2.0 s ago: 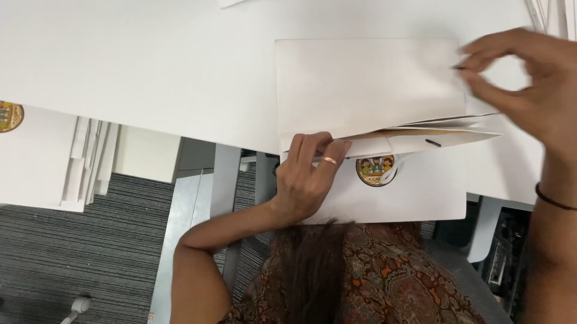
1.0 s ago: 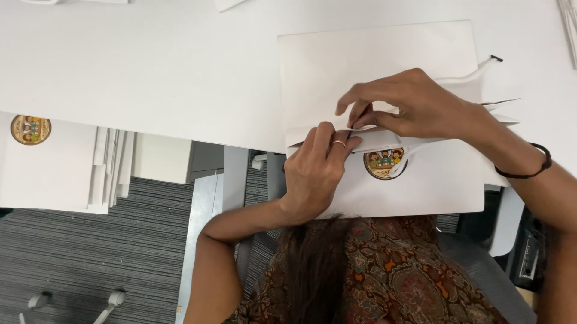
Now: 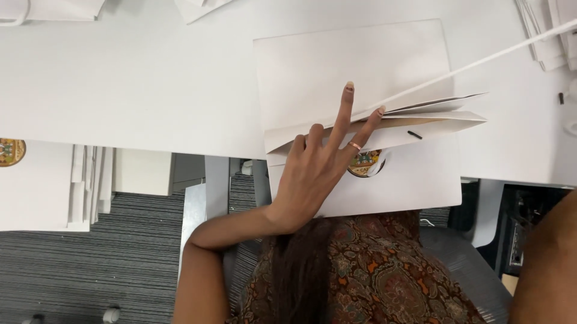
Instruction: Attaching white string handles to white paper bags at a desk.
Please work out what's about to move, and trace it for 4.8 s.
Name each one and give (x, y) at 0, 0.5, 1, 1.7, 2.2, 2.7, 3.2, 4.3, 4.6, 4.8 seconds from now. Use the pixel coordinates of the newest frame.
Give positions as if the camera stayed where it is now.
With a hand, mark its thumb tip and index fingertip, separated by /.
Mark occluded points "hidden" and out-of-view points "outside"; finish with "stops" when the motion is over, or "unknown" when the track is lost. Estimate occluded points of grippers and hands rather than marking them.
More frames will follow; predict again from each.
white string handle: (423, 74) (431, 73) (389, 98) (399, 85) (400, 84) (390, 93) (396, 95) (390, 104) stops
left hand: (318, 135)/(380, 114) (313, 135)/(385, 123) (345, 160)/(372, 147) (382, 153)/(382, 146) (385, 151)/(383, 148) (383, 155)/(388, 150) (384, 156)/(389, 151) (373, 164)/(380, 155) stops

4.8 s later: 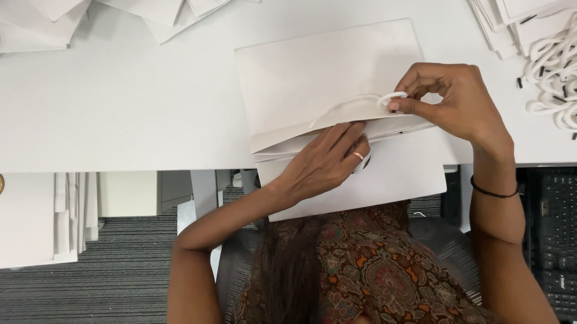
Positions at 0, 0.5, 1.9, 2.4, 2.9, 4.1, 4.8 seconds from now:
right hand: (391, 107)/(398, 101) (391, 109)/(397, 102) (401, 116)/(396, 99) (398, 117)/(395, 112) (403, 115)/(402, 110) (405, 136)/(403, 118) (397, 117)/(391, 99)

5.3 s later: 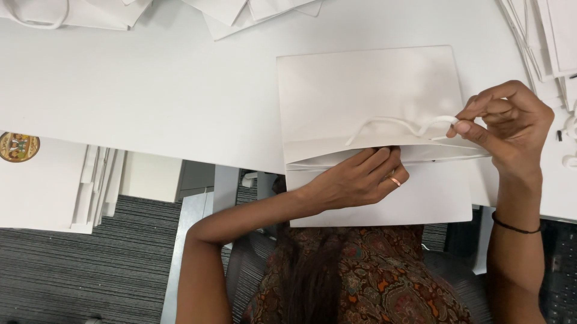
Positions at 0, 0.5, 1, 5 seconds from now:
left hand: (392, 173)/(393, 168) (392, 174)/(393, 168) (391, 173)/(392, 167) (360, 139)/(366, 112)
right hand: (461, 116)/(473, 113) (454, 120)/(461, 119) (450, 122)/(456, 120) unknown

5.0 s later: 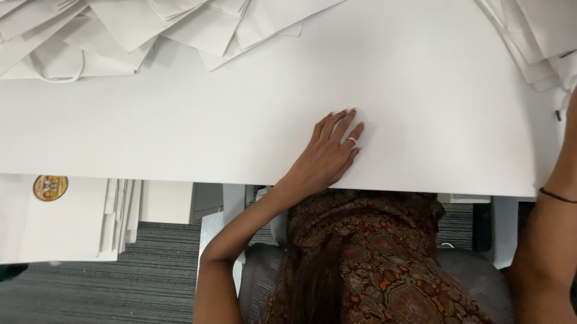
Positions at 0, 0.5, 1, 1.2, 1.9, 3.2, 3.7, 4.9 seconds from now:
white paper bag with logo: hidden (407, 104) (350, 147) (357, 148) (367, 160) (372, 162) (373, 159) (374, 154)
white string handle: hidden hidden hidden outside (426, 160) (420, 155) (399, 170) (393, 173)
left hand: (357, 151)/(359, 125) (286, 160)/(291, 152) (308, 135)/(296, 91) (314, 141)/(294, 98) (327, 143)/(328, 115) (336, 147)/(336, 116) (337, 146)/(336, 125) (342, 160)/(341, 141)

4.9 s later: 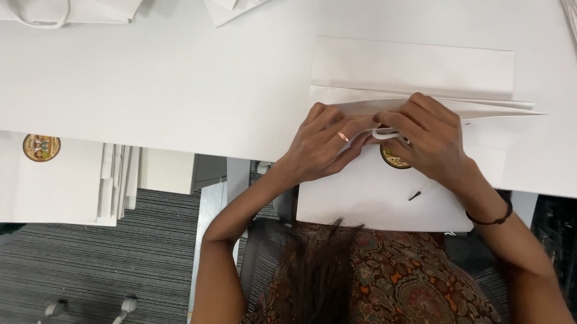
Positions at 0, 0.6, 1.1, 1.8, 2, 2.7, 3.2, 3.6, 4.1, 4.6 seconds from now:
white paper bag with logo: (406, 135) (404, 135) (403, 133) (396, 138) (400, 139) (401, 141) (395, 141) (397, 137) (394, 133) (397, 140)
white string handle: (424, 157) (432, 157) (428, 158) (426, 146) (428, 146) (427, 148) (426, 150) (421, 149) (423, 151) (422, 161)
left hand: (368, 139)/(372, 117) (365, 143)/(373, 130) (365, 142)/(366, 135) (355, 126)/(359, 111) (355, 127)/(363, 111) (350, 129)/(372, 108) (364, 133)/(363, 115) (357, 138)/(367, 124) (359, 142)/(370, 136) (360, 142)/(371, 132)
right hand: (377, 135)/(383, 120) (385, 128)/(385, 121) (381, 121)/(390, 121) (439, 199)/(407, 189) (447, 208)/(422, 199) unknown

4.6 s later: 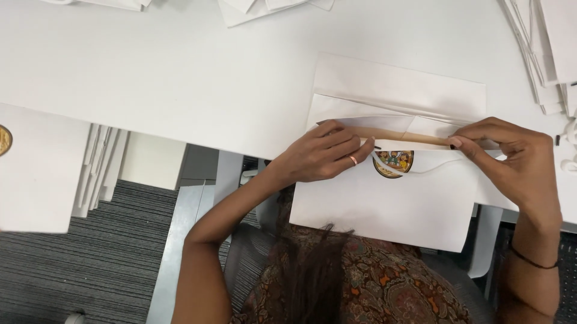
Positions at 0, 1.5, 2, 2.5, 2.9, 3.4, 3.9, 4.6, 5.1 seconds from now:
white string handle: (413, 175) (392, 179) (406, 177) (410, 180) (417, 182) (420, 182) (416, 180) (413, 184) (410, 180)
white string handle: hidden hidden hidden hidden hidden hidden (565, 110) (442, 102) (422, 97)
left hand: (359, 153)/(371, 143) (347, 138)/(358, 123) (356, 150)/(364, 140) (351, 149)/(371, 134) (359, 146)/(368, 135) (363, 159)/(373, 153) (366, 168)/(375, 161) (370, 167)/(357, 167) (369, 165)/(349, 164)
right hand: (457, 145)/(456, 141) outside (539, 144)/(542, 139) (540, 139)/(546, 128) (558, 123)/(557, 122) (540, 108)/(550, 110) (544, 111)/(554, 103) (430, 130)/(428, 125) (374, 141)/(370, 120)

